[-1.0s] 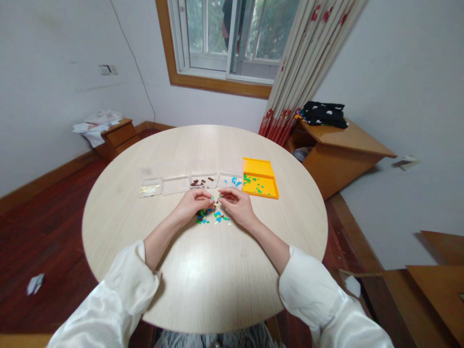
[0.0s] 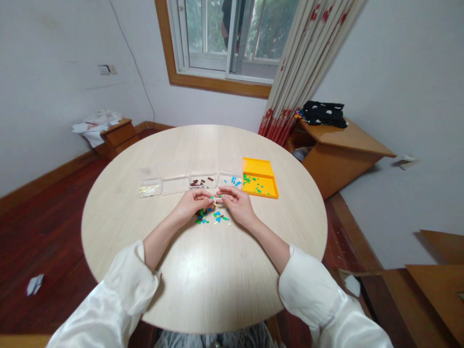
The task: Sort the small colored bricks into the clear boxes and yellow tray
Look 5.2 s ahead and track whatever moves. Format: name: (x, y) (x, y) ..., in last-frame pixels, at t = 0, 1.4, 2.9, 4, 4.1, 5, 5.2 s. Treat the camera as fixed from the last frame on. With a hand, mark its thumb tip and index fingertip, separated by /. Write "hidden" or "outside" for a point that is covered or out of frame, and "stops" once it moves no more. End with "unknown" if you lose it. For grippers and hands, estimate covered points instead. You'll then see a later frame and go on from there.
small green brick: (214, 199) (215, 200) (229, 187) (270, 178) (271, 178) hidden hidden
left hand: (217, 201)/(211, 199) (219, 204)/(213, 202) (213, 199)/(216, 196) (208, 194)/(209, 196) (207, 194)/(209, 197) (204, 195)/(200, 204) (206, 204)/(206, 207)
right hand: (220, 197)/(218, 191) (218, 199)/(219, 190) (227, 188)/(230, 190) (273, 170)/(275, 172) (275, 170)/(276, 172) (275, 168)/(280, 169) (274, 169)/(278, 169)

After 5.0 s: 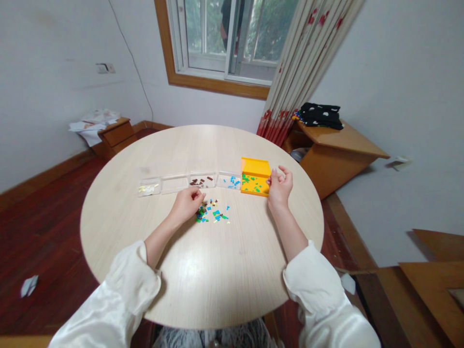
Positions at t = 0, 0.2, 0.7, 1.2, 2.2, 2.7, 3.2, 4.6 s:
left hand: (204, 194)/(200, 203) (206, 203)/(206, 206) (201, 213)/(205, 214) (203, 211)/(206, 214) (198, 215)/(208, 215) (205, 213)/(203, 211) (203, 212)/(207, 213) (192, 171)/(187, 193)
right hand: (274, 168)/(278, 168) (273, 168)/(277, 168) (271, 168)/(275, 168) (270, 169)/(274, 169) (268, 169)/(272, 169) (267, 169)/(270, 169) stops

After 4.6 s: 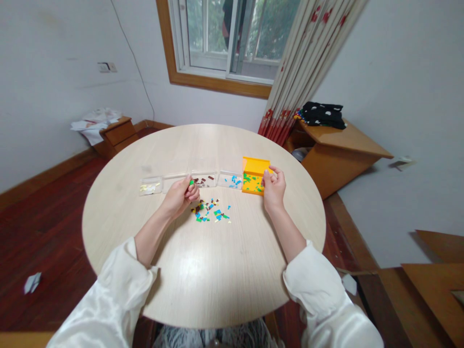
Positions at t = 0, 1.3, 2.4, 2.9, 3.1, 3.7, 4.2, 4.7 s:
green brick piece: (191, 183) (191, 179) (192, 179) (190, 200) (190, 200) (193, 198) (216, 201) (218, 201)
left hand: (193, 171)/(188, 192) (192, 172)/(198, 178) (193, 174)/(191, 180) unknown
right hand: (266, 170)/(269, 170) (265, 170)/(268, 170) (263, 170)/(266, 170) (262, 171)/(265, 170) (261, 171)/(264, 170) (258, 172)/(259, 172) (216, 203)/(215, 208) (218, 203)/(218, 208)

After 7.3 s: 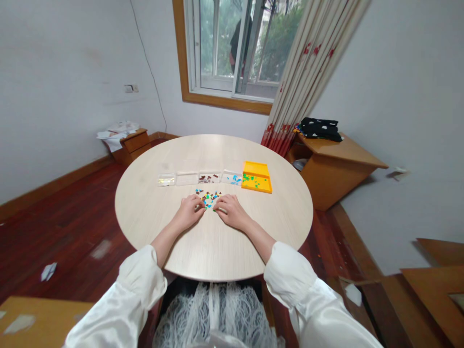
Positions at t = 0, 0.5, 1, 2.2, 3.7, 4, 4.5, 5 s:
flat green brick: hidden hidden hidden (220, 147) (217, 147) (214, 145) (210, 143) (205, 141)
left hand: (204, 209)/(204, 209) (204, 208)/(204, 209) (208, 179)/(211, 179) (227, 149)/(225, 148) (223, 151)/(219, 153) (215, 145)/(207, 154) (213, 138)/(202, 147) (214, 144)/(207, 147)
right hand: (216, 211)/(214, 212) (216, 212)/(213, 213) (224, 183)/(221, 184) (225, 147)/(221, 144) (248, 147)/(245, 150) (264, 161)/(261, 164) (262, 168)/(264, 170) (263, 167)/(263, 167)

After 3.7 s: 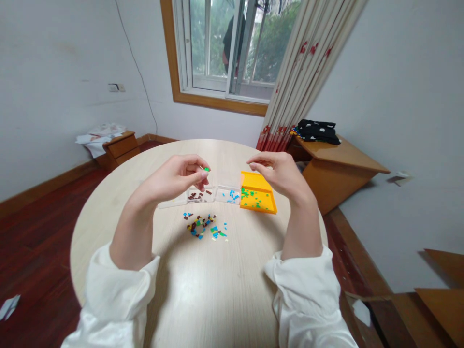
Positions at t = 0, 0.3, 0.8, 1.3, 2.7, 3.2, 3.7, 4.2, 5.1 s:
flat green brick: (207, 169) (203, 167) (196, 164) (189, 160) hidden (215, 171) (216, 172) (215, 174) (224, 173)
left hand: (215, 176)/(210, 177) (204, 166)/(193, 180) (200, 157)/(185, 171) (202, 165)/(193, 169) (216, 171)/(210, 183) (218, 173)/(215, 186) (221, 175)/(214, 188) (219, 175)/(213, 187) (218, 172)/(205, 187)
right hand: (249, 166)/(244, 168) (268, 179)/(263, 181) (264, 185)/(267, 188) (266, 184)/(266, 182) (214, 173)/(205, 172) (219, 171)/(214, 176) (221, 170)/(213, 177) (222, 173)/(211, 177) (228, 173)/(225, 175)

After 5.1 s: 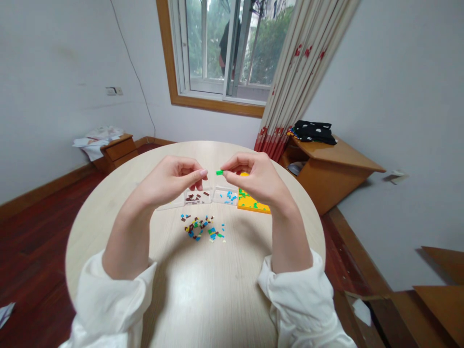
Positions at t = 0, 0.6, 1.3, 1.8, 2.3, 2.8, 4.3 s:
flat green brick: (220, 173) (262, 184) hidden hidden hidden hidden hidden
left hand: (213, 172)/(201, 187) (204, 167)/(190, 184) (192, 165)/(185, 181) (188, 167)/(181, 182) (189, 166)/(182, 182) (190, 168)/(185, 180) (202, 171)/(206, 173)
right hand: (224, 174)/(221, 176) (266, 184)/(263, 185) (258, 185)/(255, 186) (214, 206)/(210, 208) (205, 214)/(205, 207) (204, 211)/(205, 211) (200, 172)/(203, 179)

